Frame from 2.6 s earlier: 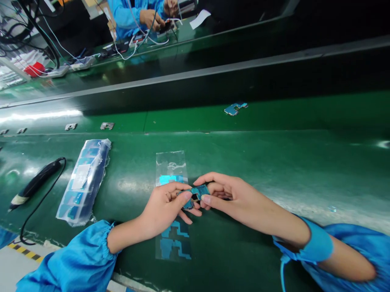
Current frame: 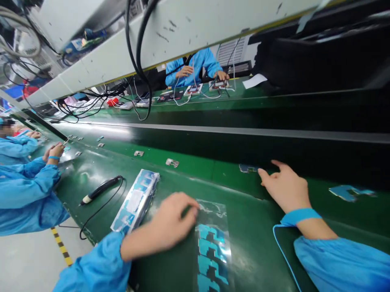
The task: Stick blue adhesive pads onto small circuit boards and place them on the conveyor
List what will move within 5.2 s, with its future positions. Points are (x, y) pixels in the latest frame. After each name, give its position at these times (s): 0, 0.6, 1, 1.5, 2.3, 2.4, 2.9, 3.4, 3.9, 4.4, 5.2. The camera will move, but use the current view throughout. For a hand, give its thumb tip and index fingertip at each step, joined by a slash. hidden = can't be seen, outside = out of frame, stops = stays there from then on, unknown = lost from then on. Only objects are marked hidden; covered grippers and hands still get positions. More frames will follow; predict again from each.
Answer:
small circuit board: (172, 163) (179, 166) (192, 181) (226, 223) (226, 227) (226, 227) (228, 231) (232, 234) (238, 252) (251, 263) (259, 280)
blue adhesive pad: hidden hidden hidden (227, 258) (227, 258) (227, 258) (227, 258) (241, 281) (271, 253) (272, 252) (263, 235)
clear backing sheet of blue pads: (213, 250) (220, 272) (223, 284) outside outside outside outside outside outside stops
left hand: (194, 206)/(198, 204) (181, 165)/(179, 161) (189, 156)/(186, 157) (228, 216)/(216, 216) (229, 220)/(219, 218) (230, 221)/(219, 219) (234, 224)/(222, 223) (237, 229)/(223, 224) (249, 249)/(230, 239) (255, 260)/(236, 236) (268, 282)/(251, 258)
right hand: (255, 163)/(258, 162) (224, 241)/(218, 219) (240, 262)/(233, 246) (245, 261)/(244, 259) (239, 265)/(232, 244) (240, 264)/(232, 245) (248, 266)/(238, 259) outside (289, 266)/(291, 266) (289, 270)/(290, 269) (283, 258)/(279, 255)

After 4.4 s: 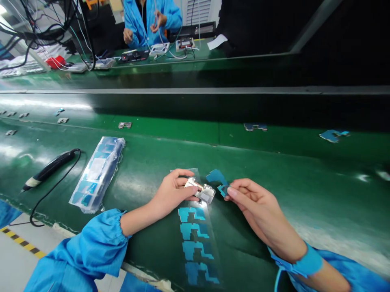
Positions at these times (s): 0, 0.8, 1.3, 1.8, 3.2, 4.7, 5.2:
small circuit board: (201, 191) (206, 199) (205, 190) (207, 189) stops
blue adhesive pad: (218, 180) (211, 164) (217, 177) (208, 188) stops
left hand: (205, 190)/(193, 179) (213, 201)/(203, 190) (205, 190)/(191, 185) (205, 203)/(203, 183) (206, 205)/(207, 186) stops
right hand: (228, 188)/(229, 190) (224, 175)/(221, 178) (231, 185)/(230, 184) (218, 188)/(218, 190) (218, 188)/(218, 192) unknown

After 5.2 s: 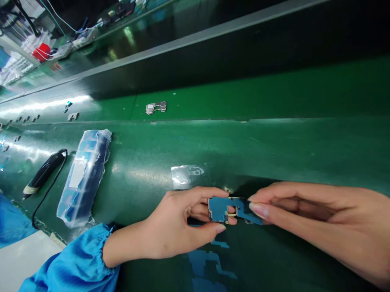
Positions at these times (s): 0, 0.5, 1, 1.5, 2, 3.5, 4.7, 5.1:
small circuit board: (230, 210) (229, 209) (229, 209) (245, 166) outside stops
small circuit board: (156, 108) (156, 108) (156, 108) (156, 108) (156, 108) (227, 164) hidden (189, 175)
blue adhesive pad: (230, 208) (228, 206) (228, 206) (242, 163) outside stops
blue adhesive pad: (198, 244) (198, 244) (198, 244) (198, 244) hidden hidden (249, 223) (241, 221)
clear backing sheet of blue pads: (204, 247) (204, 247) (204, 247) (204, 247) (201, 222) (218, 272) (212, 272) (212, 272)
left hand: (228, 232)/(228, 195) (227, 231)/(227, 197) (226, 217)/(227, 197) (211, 198)/(208, 177) (204, 212)/(208, 193) (229, 280)/(238, 185) unknown
right hand: (251, 204)/(250, 205) (248, 204)/(245, 213) (247, 204)/(241, 202) (258, 156)/(245, 148) (206, 87)/(211, 75) (235, 248)/(225, 218) unknown

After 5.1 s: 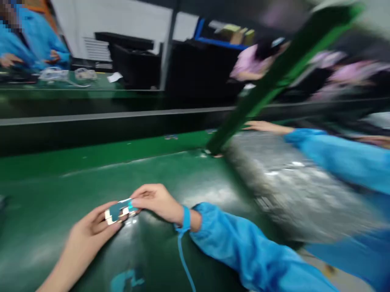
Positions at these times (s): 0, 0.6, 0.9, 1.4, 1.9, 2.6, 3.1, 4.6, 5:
small circuit board: (119, 213) (136, 217) (135, 217) stops
blue adhesive pad: (121, 208) (124, 217) (122, 216) (122, 215) (124, 215) (126, 214) stops
left hand: (121, 218)/(116, 205) (131, 233)/(132, 208) (131, 232)/(131, 208) (131, 232)/(130, 208) (131, 231)/(131, 208) (131, 232)/(130, 209) (132, 232)/(129, 210) stops
right hand: (131, 206)/(132, 202) (131, 211)/(136, 210) stops

